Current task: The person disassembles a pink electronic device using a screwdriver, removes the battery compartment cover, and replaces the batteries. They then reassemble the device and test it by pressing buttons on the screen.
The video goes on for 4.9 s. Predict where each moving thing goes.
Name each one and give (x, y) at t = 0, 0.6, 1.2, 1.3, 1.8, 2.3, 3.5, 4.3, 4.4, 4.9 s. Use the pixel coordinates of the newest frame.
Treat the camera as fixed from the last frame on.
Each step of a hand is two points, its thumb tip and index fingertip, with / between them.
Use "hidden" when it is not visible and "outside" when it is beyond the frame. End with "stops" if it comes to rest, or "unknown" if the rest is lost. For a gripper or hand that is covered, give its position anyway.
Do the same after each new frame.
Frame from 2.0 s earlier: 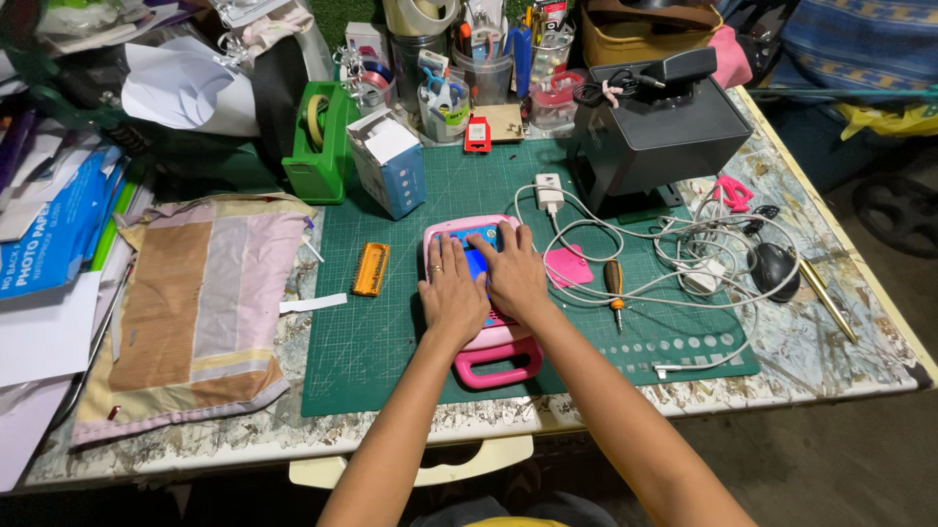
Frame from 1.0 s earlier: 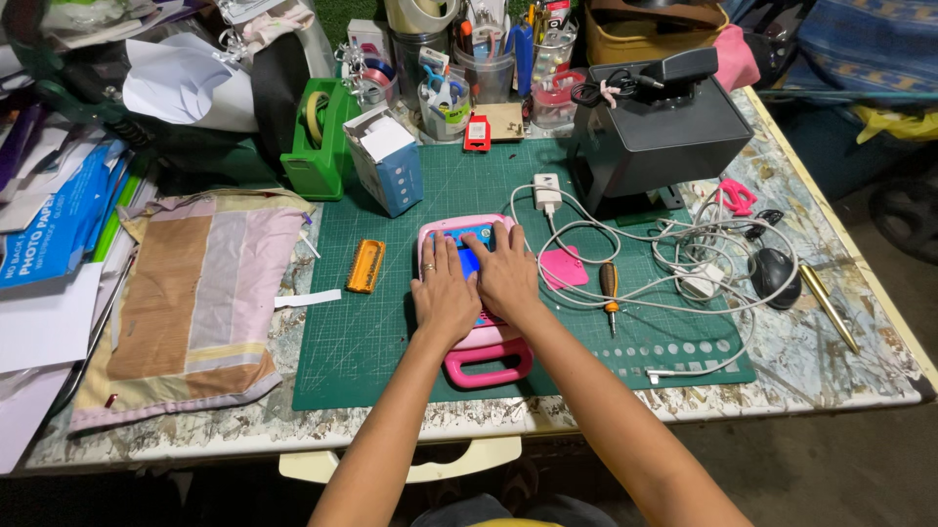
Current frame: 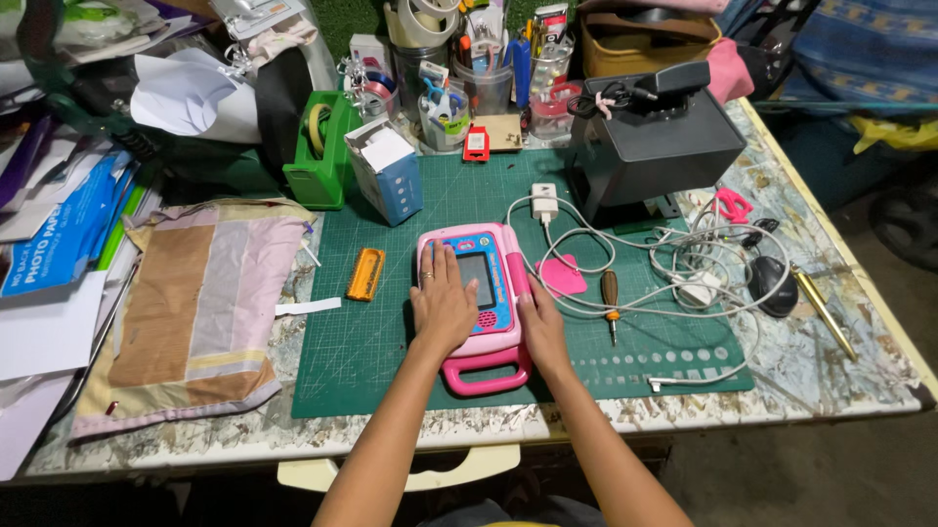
pink toy tablet: (473, 305) (457, 292) (464, 288) (466, 289) (477, 285) stops
pink battery cover: (563, 274) (563, 274) (563, 274) (563, 274) (563, 274) (563, 274) (566, 282) (496, 241) (491, 250) (496, 253)
left hand: (474, 283)/(446, 247) (445, 262)/(425, 239) (424, 262)/(441, 251) (437, 262)/(439, 247) (453, 259)/(426, 241) (507, 262)/(501, 239) (558, 300)/(536, 260) (486, 223)/(500, 231) (496, 234)/(510, 243) (483, 234)/(490, 233)
right hand: (526, 297)/(529, 280) (484, 288)/(468, 265) (452, 287)/(465, 254) (515, 277)/(515, 263) (577, 273)/(586, 274) (571, 273)/(581, 272) (581, 290)/(580, 279) (529, 251)/(541, 207) (511, 249)/(512, 207) (508, 235)/(495, 226)

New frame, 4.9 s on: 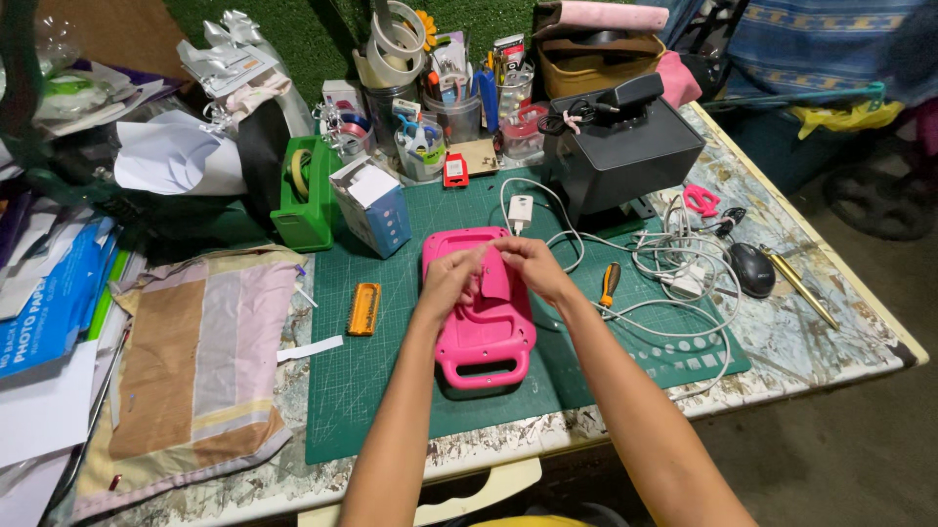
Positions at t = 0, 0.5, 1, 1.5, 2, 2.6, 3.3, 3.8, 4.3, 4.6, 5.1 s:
orange and black screwdriver: (608, 287) (608, 287) (608, 287) (606, 272) (612, 244) (502, 259) (502, 258) (462, 266) (457, 266) (463, 269) (474, 273)
left hand: (477, 257)/(483, 256) (474, 275)/(469, 270) (476, 278)/(467, 277) (481, 293)/(476, 277) (483, 301)/(472, 273) (485, 303)/(473, 269) (484, 304)/(474, 272) (479, 302)/(474, 276) (482, 303)/(473, 276) (475, 301)/(475, 271) (483, 301)/(470, 275)
right hand: (500, 256)/(486, 249) (541, 275)/(530, 248) (528, 287)/(517, 264) (591, 270)/(604, 253) (606, 242)/(636, 220) (510, 256)/(522, 231) (512, 253)/(524, 230) (465, 265)/(463, 252) (462, 266)/(457, 250) (463, 252)/(475, 237) (438, 253)/(462, 246)

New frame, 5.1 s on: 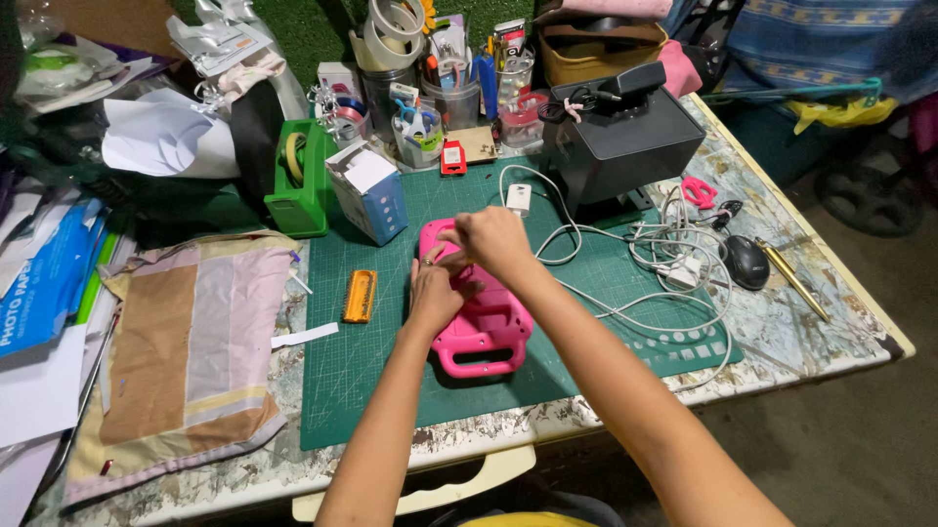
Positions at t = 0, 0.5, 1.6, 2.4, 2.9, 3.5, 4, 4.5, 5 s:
pink toy tablet: (476, 300) (473, 298) (462, 260) (456, 267) stops
pink battery cover: hidden (486, 274) (476, 248) stops
orange and black screwdriver: (477, 253) (487, 256) (512, 263) (504, 259) (502, 257) (503, 256) (503, 264) (506, 256) (508, 257)
left hand: (482, 286)/(470, 259) (454, 296)/(423, 273) (456, 256)/(429, 205) (454, 260)/(427, 206) stops
right hand: (438, 236)/(462, 229) (488, 249)/(492, 243) (515, 276)/(523, 254) (508, 266)/(515, 248) (509, 263)/(513, 241) (512, 268)/(511, 239) (514, 251)/(519, 236) (515, 259)/(520, 233) (515, 264)/(518, 229)

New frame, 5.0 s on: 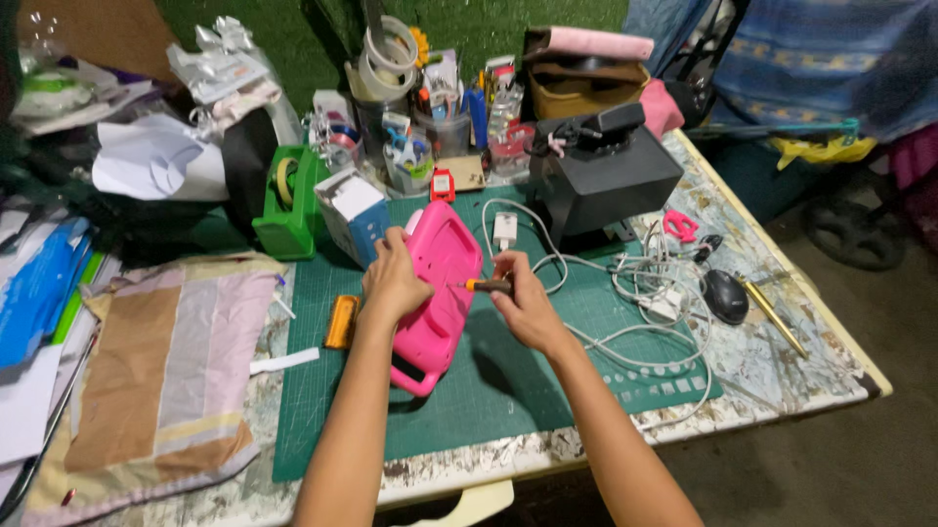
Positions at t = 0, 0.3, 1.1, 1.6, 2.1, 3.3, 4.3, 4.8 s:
orange and black screwdriver: (485, 285) (482, 285) (483, 291) (492, 287) (484, 278) (469, 278) (468, 288) (488, 223)
left hand: (433, 290)/(403, 237) (432, 291)/(404, 239) (434, 290)/(410, 239) (437, 285)/(412, 233) (432, 285)/(410, 232) (423, 287)/(398, 212) (422, 284)/(402, 219) (413, 290)/(406, 250)
right hand: (493, 293)/(496, 259) (491, 274)/(498, 262) (497, 279)/(498, 275) (498, 293)/(498, 283) (492, 286)/(487, 277) (467, 276)/(470, 274) (451, 291)/(444, 279) (494, 219)/(476, 202)

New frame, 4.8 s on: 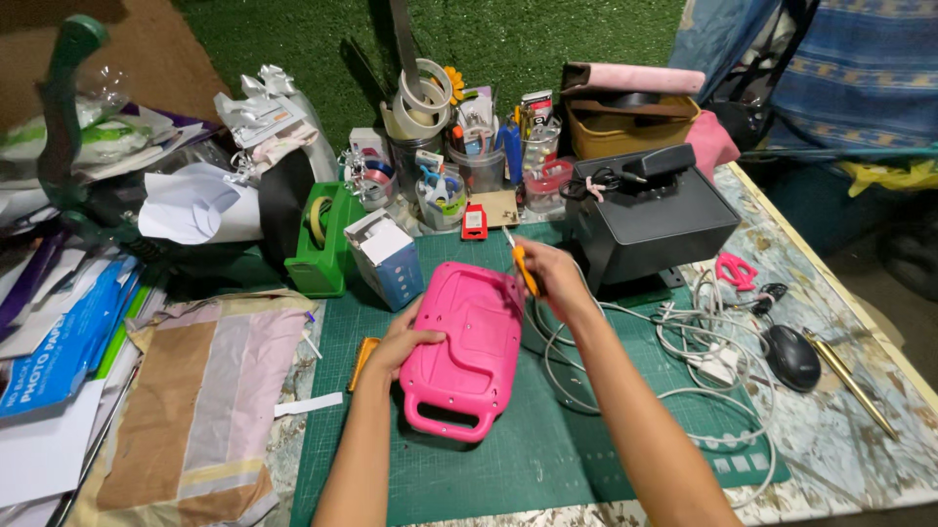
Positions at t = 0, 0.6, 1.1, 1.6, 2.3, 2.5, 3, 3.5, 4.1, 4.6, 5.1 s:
orange and black screwdriver: (523, 266) (490, 212) (465, 168) (501, 190) (374, 335) (344, 358) (353, 360) (372, 349) (377, 354) (368, 357) (370, 362)
left hand: (443, 338)/(437, 292) (454, 298)/(446, 265) (453, 226)/(438, 197) (458, 230)/(450, 206) (381, 347)/(371, 331) (353, 366)/(340, 353) (358, 365)/(346, 357) (366, 342)/(375, 330) (385, 342)/(394, 328) (378, 333)/(387, 317) (382, 336)/(387, 326)
right hand: (530, 263)/(511, 244) (488, 202)/(492, 159) (475, 159)/(487, 138) (509, 174)/(520, 145) (414, 294)/(411, 292) (425, 290)/(421, 289) (405, 316)/(403, 315) (400, 338)/(395, 336) (392, 348)/(391, 344) (392, 354)/(391, 350) (375, 372)/(366, 358)

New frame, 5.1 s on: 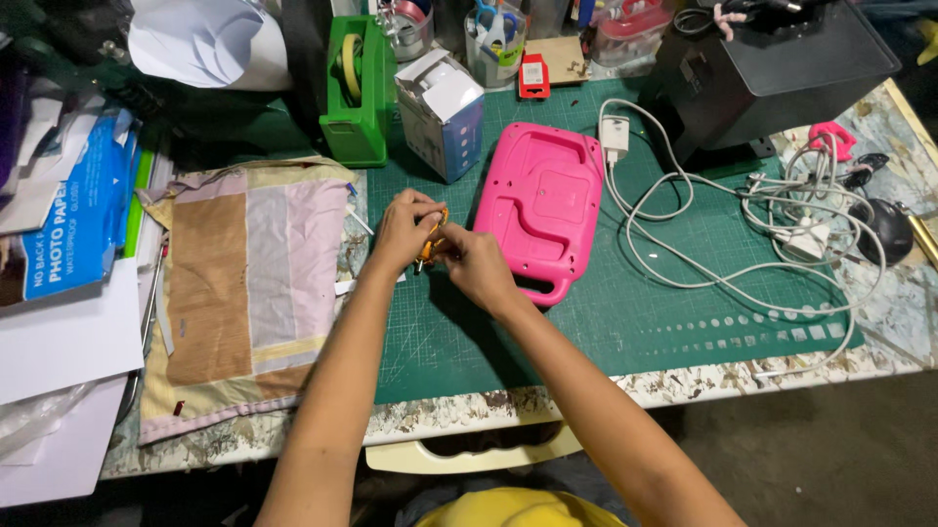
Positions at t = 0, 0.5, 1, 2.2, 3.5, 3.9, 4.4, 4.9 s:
orange screwdriver bit holder: (432, 239) (426, 239) (429, 222) (550, 13) (580, 33) stops
left hand: (437, 216)/(441, 205) (432, 212)/(435, 202) (423, 214)/(430, 202) (525, 10)/(516, 5) (554, 149)/(540, 122) (502, 188)/(468, 164) (505, 205)/(460, 179) (643, 153)/(631, 125)
right hand: (443, 255)/(433, 239) (440, 253)/(436, 240) (425, 259)/(428, 223) (577, 118)/(583, 98) (596, 199)/(599, 172) (589, 224)/(596, 206) (573, 219)/(593, 188) (689, 211)/(680, 210)

